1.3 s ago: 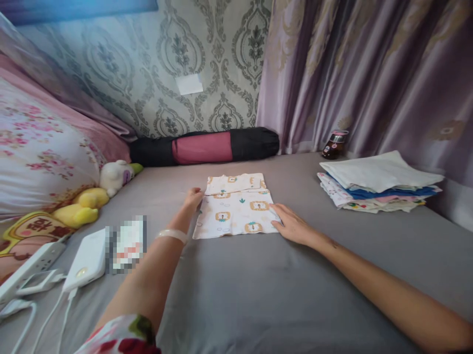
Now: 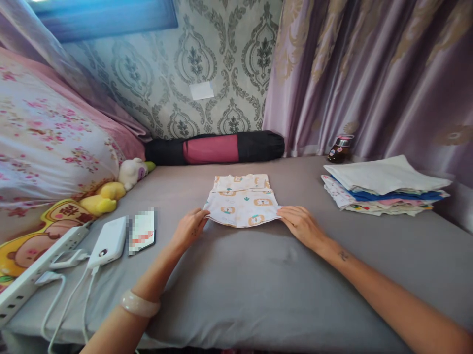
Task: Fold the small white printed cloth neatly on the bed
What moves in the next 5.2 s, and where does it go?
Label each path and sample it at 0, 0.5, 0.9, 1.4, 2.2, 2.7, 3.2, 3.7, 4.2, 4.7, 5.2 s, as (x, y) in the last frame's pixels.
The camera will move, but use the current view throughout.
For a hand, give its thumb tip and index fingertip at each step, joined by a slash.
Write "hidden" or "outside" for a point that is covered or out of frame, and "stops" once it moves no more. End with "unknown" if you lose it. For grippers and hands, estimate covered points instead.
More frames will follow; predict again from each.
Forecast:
small white printed cloth: (242, 202) (246, 224) (246, 209) (245, 201) stops
left hand: (207, 218)/(212, 215) (200, 248)/(204, 254) (207, 207)/(207, 215) (211, 193)/(212, 194) (212, 192)/(210, 196) (238, 195)/(235, 190) (240, 199)/(238, 191) (232, 198)/(226, 191) (222, 198)/(218, 193) (223, 195)/(219, 190) (229, 199)/(224, 193)
right hand: (282, 217)/(274, 216) (301, 250)/(291, 253) (285, 204)/(281, 205) (276, 188)/(276, 189) (275, 190)/(277, 191) (247, 194)/(245, 190) (243, 201)/(240, 192) (250, 199)/(252, 189) (261, 195)/(269, 189) (259, 194)/(265, 186) (254, 197)/(257, 189)

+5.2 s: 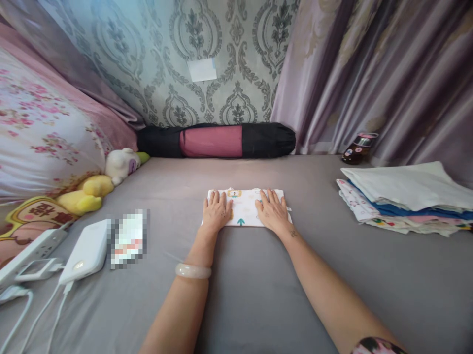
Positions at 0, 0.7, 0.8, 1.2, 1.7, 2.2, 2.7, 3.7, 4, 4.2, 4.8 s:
left hand: (230, 202)/(224, 193) (243, 205)/(239, 195) (243, 205)/(238, 195) (243, 204)/(243, 195) (239, 204)/(243, 198) (205, 196)/(210, 192) (203, 197)/(207, 193) (200, 195)/(203, 193) (195, 195)/(198, 192) (197, 195)/(200, 191) (211, 196)/(216, 192)
right hand: (258, 201)/(261, 191) (252, 204)/(252, 194) unknown

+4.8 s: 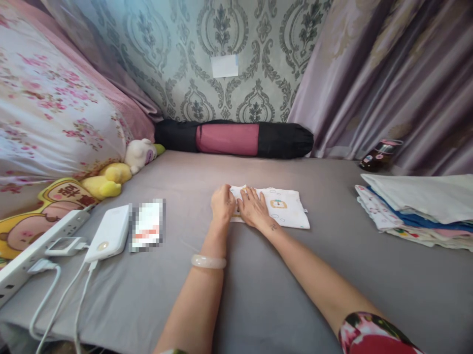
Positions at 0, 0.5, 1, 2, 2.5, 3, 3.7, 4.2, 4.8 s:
small white printed cloth: (264, 206) (264, 206) (264, 206) (264, 206) (264, 206) (264, 206) (263, 206) (264, 204) (273, 172)
left hand: (228, 192)/(232, 188) (235, 197)/(239, 194) (246, 198)/(246, 196) (248, 201)/(248, 194) (248, 201)/(248, 194) (248, 194)/(244, 188) (234, 190)/(237, 187) (231, 187)/(236, 186) (232, 162)/(236, 162)
right hand: (240, 199)/(242, 190) (243, 200)/(242, 191) (256, 201)/(255, 192) unknown

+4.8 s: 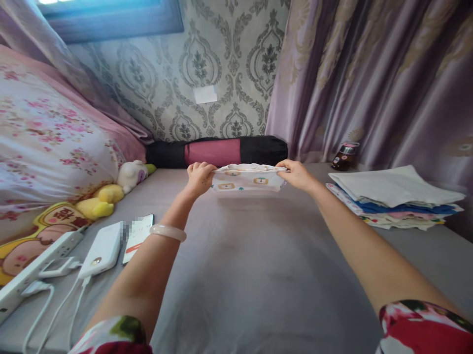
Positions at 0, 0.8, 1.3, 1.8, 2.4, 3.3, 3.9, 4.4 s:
small white printed cloth: (248, 178) (248, 215) stops
left hand: (213, 173)/(217, 173) (208, 229)/(218, 227) (244, 212)/(244, 205) (246, 213)/(246, 205) (242, 211)/(240, 203) (233, 208)/(227, 203) (226, 207)/(221, 202) (211, 205)/(211, 200)
right hand: (276, 174)/(273, 171) (292, 230)/(279, 230) (250, 211)/(247, 202) (249, 213)/(246, 204) (255, 212)/(252, 203) (261, 209)/(264, 201) (268, 206)/(276, 200) (259, 207)/(261, 199)

